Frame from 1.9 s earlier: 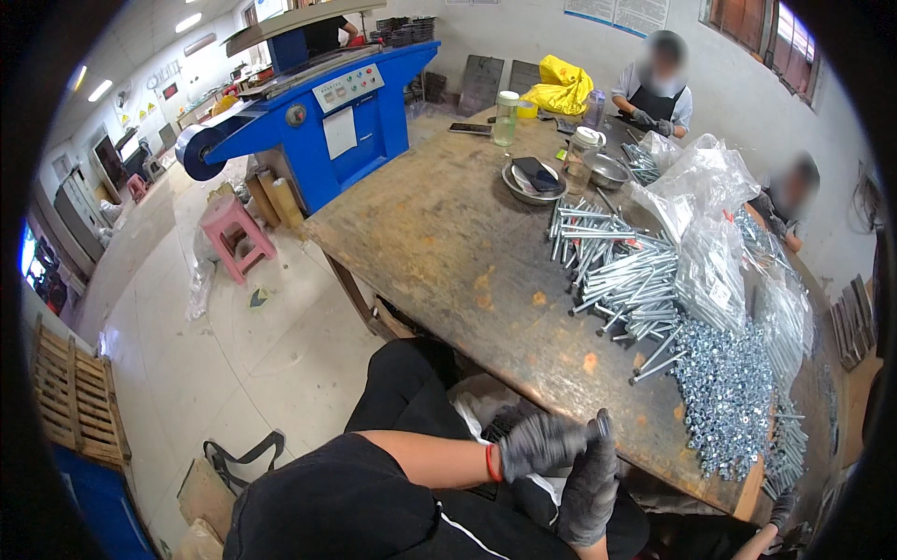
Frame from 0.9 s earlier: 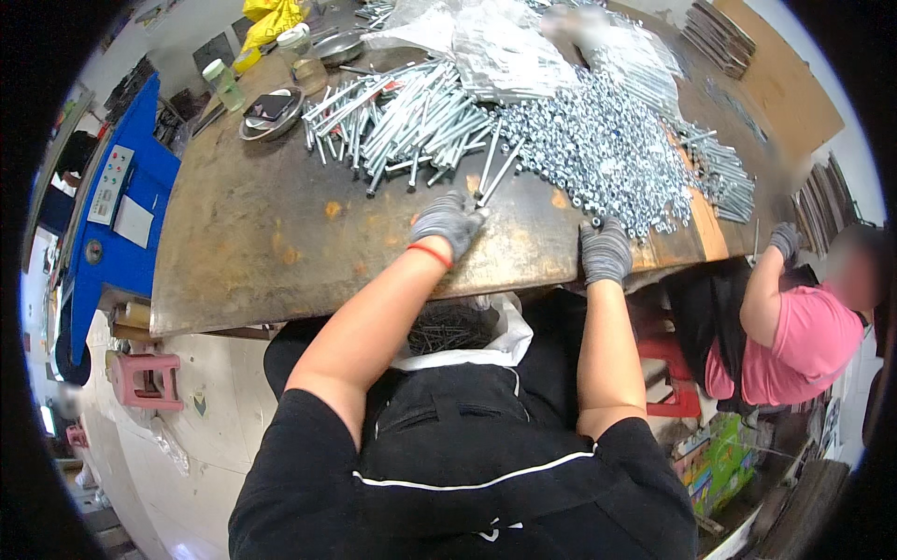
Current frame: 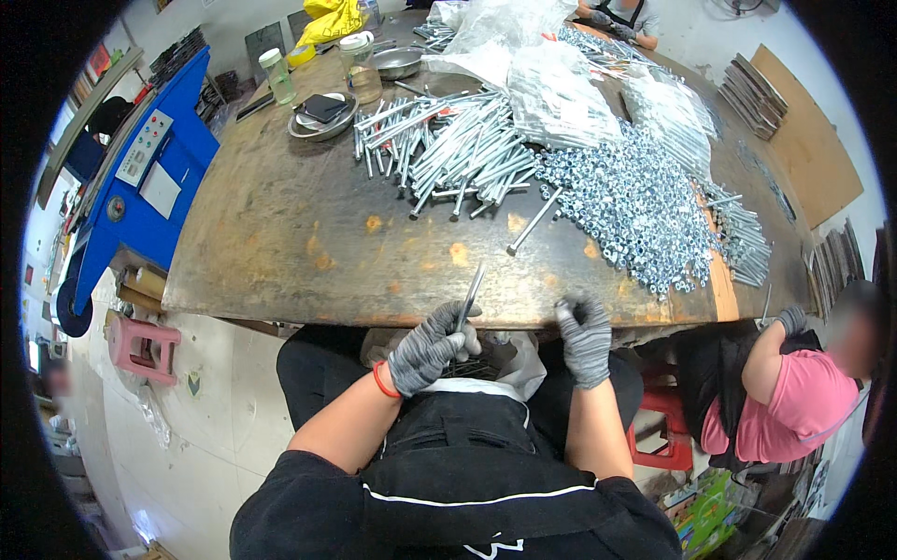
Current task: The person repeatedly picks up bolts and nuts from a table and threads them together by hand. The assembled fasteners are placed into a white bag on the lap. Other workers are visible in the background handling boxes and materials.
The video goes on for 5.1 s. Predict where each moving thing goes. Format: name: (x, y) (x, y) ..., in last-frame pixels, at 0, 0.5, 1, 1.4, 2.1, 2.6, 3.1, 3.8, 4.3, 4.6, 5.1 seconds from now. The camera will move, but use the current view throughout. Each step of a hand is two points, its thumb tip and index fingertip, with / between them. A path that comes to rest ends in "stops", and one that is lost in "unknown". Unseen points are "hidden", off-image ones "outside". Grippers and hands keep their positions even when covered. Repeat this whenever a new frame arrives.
long silver bolt: (471, 297) (482, 378) (493, 377) (446, 318) hidden hidden hidden hidden hidden hidden hidden
long silver bolt: (460, 199) (460, 199) (460, 199) (460, 199) (460, 199) (441, 232) (419, 275) (473, 380) (488, 379) (470, 336) (478, 351)
small silver nut: (566, 301) (529, 301) (486, 301) (449, 302) hidden hidden hidden hidden hidden hidden hidden
small silver nut: hidden hidden hidden hidden hidden hidden hidden (503, 370) (511, 370) (485, 320) (496, 344)
left hand: (467, 330)/(481, 316) (481, 393)/(492, 383) (497, 388)/(505, 373) (452, 320)/(465, 326) (494, 374)/(489, 356) (469, 204)/(451, 201) (428, 288)/(441, 283) (479, 391)/(491, 387) (491, 387)/(490, 372) (483, 349)/(492, 337) (480, 370)/(477, 352)
right hand: (562, 309)/(568, 299) (496, 385)/(492, 366) (493, 358)/(506, 353) (481, 384)/(474, 353) (538, 340)/(540, 341) (615, 264)/(623, 262) (593, 278)/(598, 268) (505, 379)/(503, 364) (507, 364)/(515, 356) (532, 351)/(486, 325) (524, 344)/(533, 325)

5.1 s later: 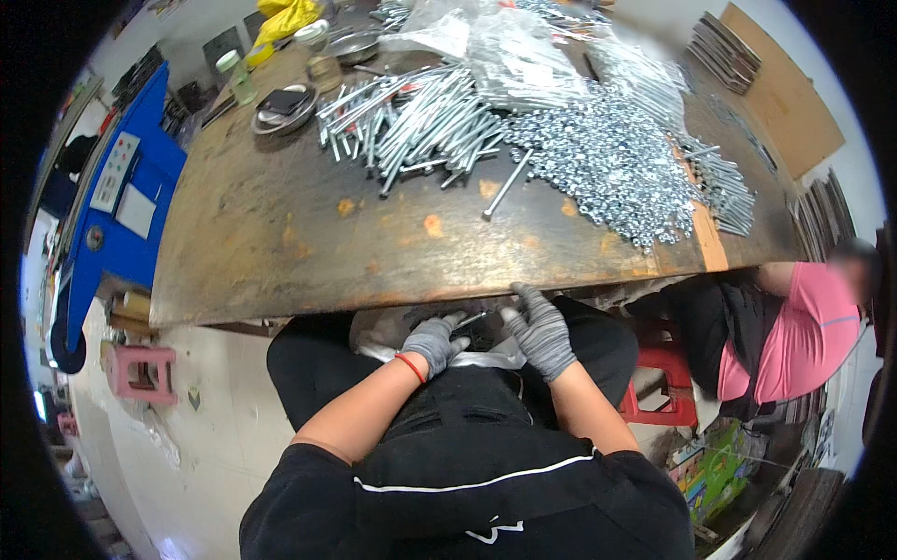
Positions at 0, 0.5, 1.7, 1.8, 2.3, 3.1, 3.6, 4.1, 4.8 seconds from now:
long silver bolt: (391, 176) hidden (445, 350) (448, 350) (460, 356) (462, 331) hidden hidden hidden
long silver bolt: (507, 183) (507, 183) (507, 183) (507, 183) (507, 183) (507, 183) (511, 177) (475, 242) (465, 276)
left hand: (470, 342)/(465, 324) (415, 182)/(395, 173) (467, 346)/(472, 340) (468, 346)/(471, 340) (480, 351)/(485, 347) (454, 346)/(451, 328) (505, 199)/(487, 184) (467, 283)/(469, 282) (461, 292)/(467, 292)
right hand: (511, 311)/(518, 290) (587, 228)/(600, 225) (512, 326)/(515, 312) (511, 326)/(515, 316) (520, 320)/(530, 317) (516, 305)/(521, 281) (580, 223)/(592, 210) (584, 213)/(591, 218) (522, 233)/(525, 227)

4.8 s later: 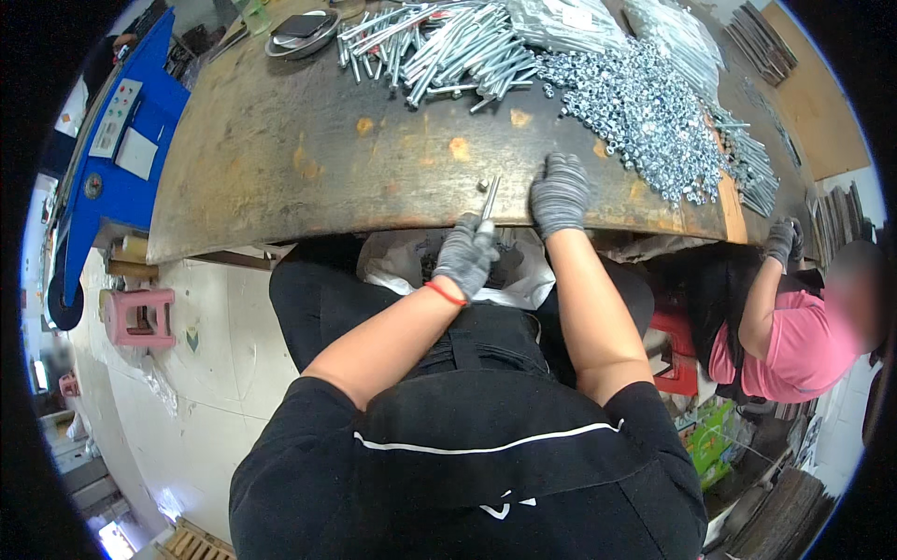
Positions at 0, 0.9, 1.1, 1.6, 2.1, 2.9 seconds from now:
long silver bolt: (489, 204) (409, 222) (429, 224) (484, 232) (504, 263) (529, 264)
small silver nut: hidden hidden hidden (514, 212) (539, 249) (564, 237)
left hand: (483, 221)/(488, 222) (415, 227)/(431, 228) (434, 224)/(438, 208) (471, 250)/(470, 250) (487, 278)/(491, 276) (514, 281)/(515, 300)
right hand: (548, 169)/(552, 164) (449, 124)/(452, 104) (466, 114)/(469, 105) (512, 220)/(514, 211) (540, 257)/(536, 238) (566, 236)/(560, 223)

